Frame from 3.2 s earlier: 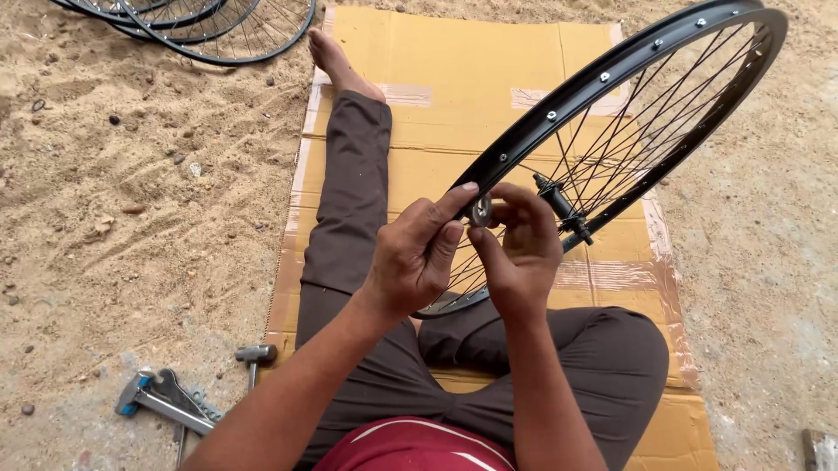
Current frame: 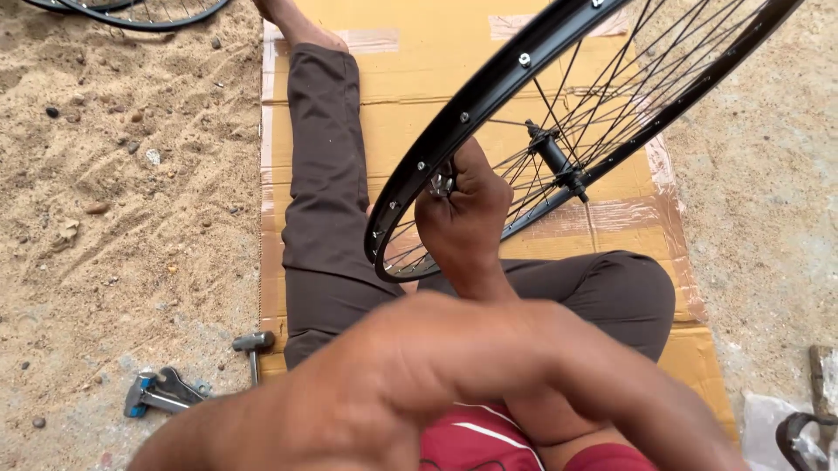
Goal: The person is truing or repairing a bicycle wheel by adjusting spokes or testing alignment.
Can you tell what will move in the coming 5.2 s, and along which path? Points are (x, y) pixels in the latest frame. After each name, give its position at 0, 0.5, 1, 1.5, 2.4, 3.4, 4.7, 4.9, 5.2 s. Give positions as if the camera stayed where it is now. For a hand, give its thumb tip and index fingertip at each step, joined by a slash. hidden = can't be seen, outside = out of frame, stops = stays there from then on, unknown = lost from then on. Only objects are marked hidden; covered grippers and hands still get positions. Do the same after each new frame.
black spoked bicycle wheel: (558, 160) (625, 163) (623, 151) (601, 153) (569, 147) (563, 145) (613, 166) (613, 144) (604, 155)
round metal spoke wrench: (441, 183) (499, 198) (491, 173) (475, 186) (477, 165) (450, 150) (525, 293) stops
right hand: (438, 171)/(430, 154) (470, 185)/(466, 158) (482, 173)/(468, 141) (469, 183)/(461, 153) (459, 147)/(454, 129) (437, 152)/(449, 126) (515, 170)/(519, 151) (580, 173)/(581, 160) (743, 228)/(753, 212)

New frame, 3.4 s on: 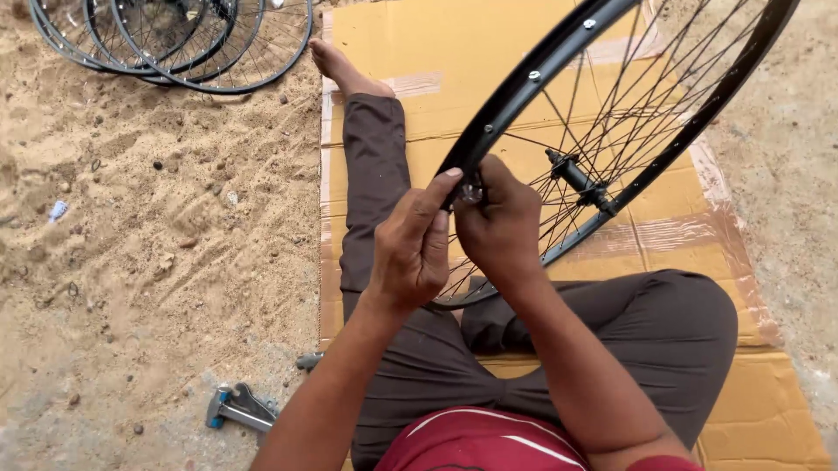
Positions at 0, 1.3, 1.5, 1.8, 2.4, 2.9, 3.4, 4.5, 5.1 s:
black spoked bicycle wheel: (580, 181) (630, 199) (626, 179) (619, 190) (615, 186) (600, 187) (616, 204) (576, 207) (568, 192)
round metal spoke wrench: (471, 192) (552, 326) (552, 326) (552, 326) hidden hidden hidden hidden (481, 358)
left hand: (436, 213)/(450, 174) (526, 238)/(542, 187) (514, 230)/(523, 182) (521, 225)/(529, 177) (524, 226)/(534, 180) (513, 209)/(522, 160) (511, 204)/(524, 155) (492, 195)/(490, 142) (442, 181)/(437, 143)
right hand: (460, 194)/(469, 169) (535, 207)/(537, 190) (594, 211)/(594, 198) (748, 264)/(756, 250) (794, 348)/(816, 325) (632, 353)/(652, 330) (501, 373)/(503, 365) (488, 379)/(483, 373) (487, 357)/(483, 351)

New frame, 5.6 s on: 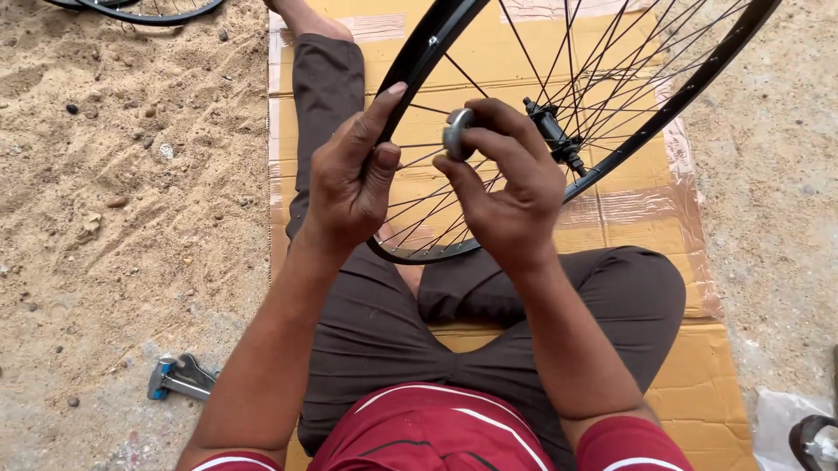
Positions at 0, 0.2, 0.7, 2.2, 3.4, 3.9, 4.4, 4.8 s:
black spoked bicycle wheel: (555, 135) (568, 138) (570, 145) (574, 147) (594, 148) (588, 139) (576, 143) (575, 146)
round metal spoke wrench: (458, 133) (457, 136) (454, 137) (424, 130) (510, 132) (444, 135) (434, 129) (437, 139)
left hand: (399, 145)/(396, 90) (414, 160)/(409, 110) (417, 172)/(417, 116) (410, 159)/(409, 116) (465, 172)/(471, 114) (423, 157)/(438, 101) (407, 153)/(418, 103) (412, 161)/(423, 109)
right hand: (439, 169)/(453, 137) (431, 156)/(467, 131) (424, 159)/(460, 134) (407, 132)/(416, 104) (502, 154)/(525, 120) (435, 121)/(450, 101) (423, 165)/(441, 136) (424, 150)/(454, 109)

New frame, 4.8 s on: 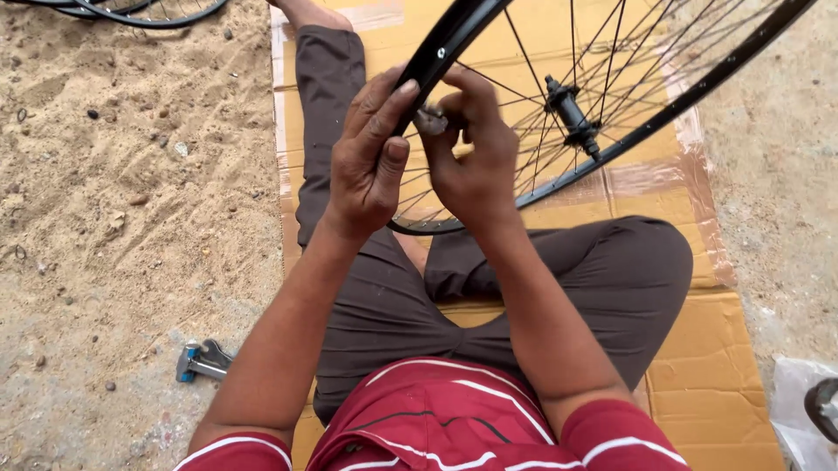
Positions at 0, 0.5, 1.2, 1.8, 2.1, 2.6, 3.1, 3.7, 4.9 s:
black spoked bicycle wheel: (572, 115) (574, 113) (574, 114) (593, 115) (600, 118) (611, 113) (572, 118) (573, 117) (564, 128)
round metal spoke wrench: (431, 119) (436, 103) (431, 109) (447, 105) (458, 122) (499, 116) (422, 102) (409, 107) (437, 121)
left hand: (404, 142)/(412, 88) (404, 136)/(413, 81) (401, 135)/(412, 84) (419, 138)/(430, 84) (435, 144)/(448, 90) (456, 152)/(459, 96) (405, 137)/(392, 79) (397, 149)/(386, 84) (402, 155)/(412, 97)
right hand: (416, 131)/(444, 85) (415, 131)/(433, 77) (415, 112)/(432, 71) (422, 131)/(439, 91) (446, 101)/(461, 83) (496, 141)/(526, 113) (411, 115)/(418, 77) (400, 111)/(410, 72) (423, 106)/(421, 71)

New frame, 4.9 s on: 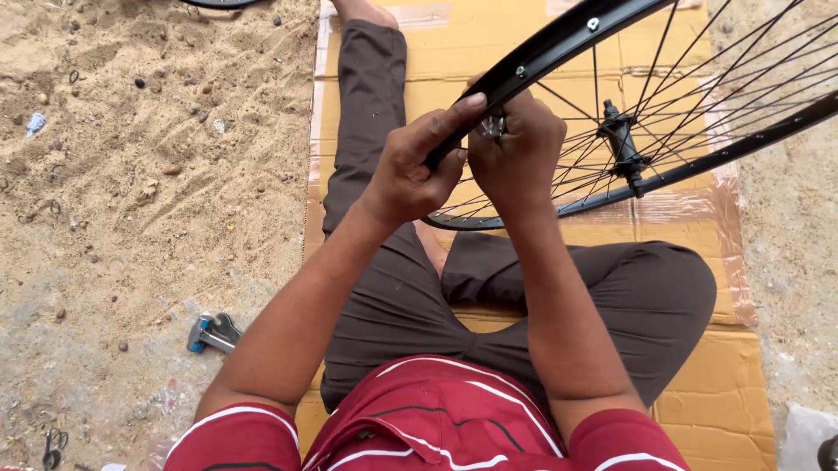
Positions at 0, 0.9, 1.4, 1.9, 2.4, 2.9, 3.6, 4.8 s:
black spoked bicycle wheel: (622, 144) (638, 133) (636, 125) (635, 123) (634, 118) (639, 133) stops
round metal spoke wrench: (492, 124) (490, 98) (496, 91) (475, 125) (470, 116) (464, 130) (472, 146) (482, 137)
left hand: (454, 153)/(477, 97) (456, 144)/(460, 86) (440, 106)/(460, 77) (446, 111)/(461, 89) (445, 104)/(461, 84) (450, 115)/(468, 100) (459, 127)/(475, 105) (458, 121)/(476, 102)
right hand: (480, 109)/(485, 74) (476, 115)/(502, 74) (511, 86)/(514, 56) (483, 130)/(492, 101) (459, 124)/(471, 92) (478, 127)/(455, 120) (460, 135)/(483, 104) (464, 163)/(489, 137)

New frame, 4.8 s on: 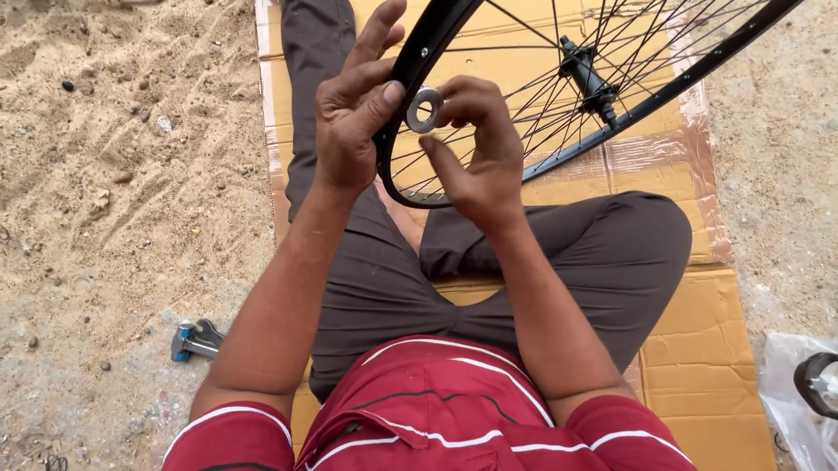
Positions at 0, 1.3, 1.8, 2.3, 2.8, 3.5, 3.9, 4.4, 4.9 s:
black spoked bicycle wheel: (588, 80) (605, 73) (563, 82) (556, 96) (556, 86) (555, 103) (555, 108) (573, 107) (557, 111)
round metal spoke wrench: (423, 110) (438, 90) (430, 79) (388, 94) (383, 85) (406, 102) (404, 107) (436, 100) (436, 60)
left hand: (400, 94)/(416, 71) (407, 78)/(421, 54) (385, 61)/(386, 27) (369, 56)/(375, 29) (359, 54)/(365, 19) (383, 75)/(391, 48) (387, 81)/(392, 49) (418, 64)/(429, 30) (377, 156)/(390, 90)
right hand: (409, 140)/(430, 109) (429, 118)/(442, 76) (429, 110)/(439, 87) (386, 97)/(393, 47) (376, 123)/(385, 65) (379, 110)/(392, 58) (397, 133)/(417, 75) (422, 71)/(418, 64) (439, 79)/(445, 47)

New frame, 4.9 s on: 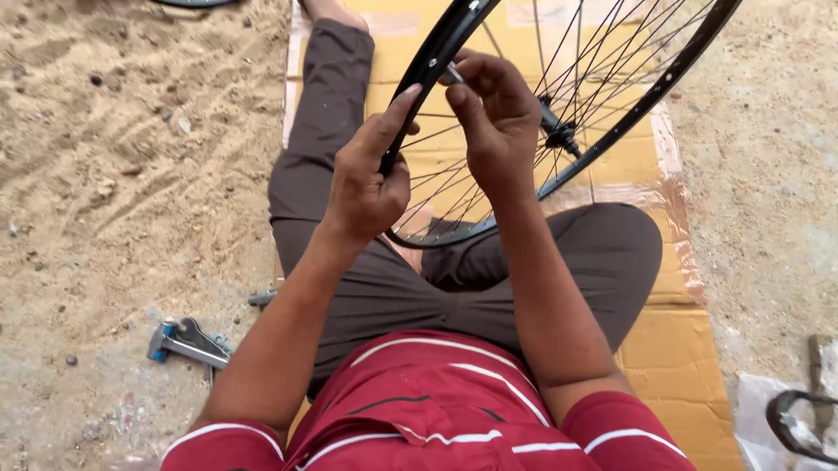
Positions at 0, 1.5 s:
round metal spoke wrench: (452, 75) (420, 123)
left hand: (390, 157)/(411, 95) (377, 172)/(394, 98)
right hand: (454, 90)/(461, 65) (407, 112)/(415, 96)

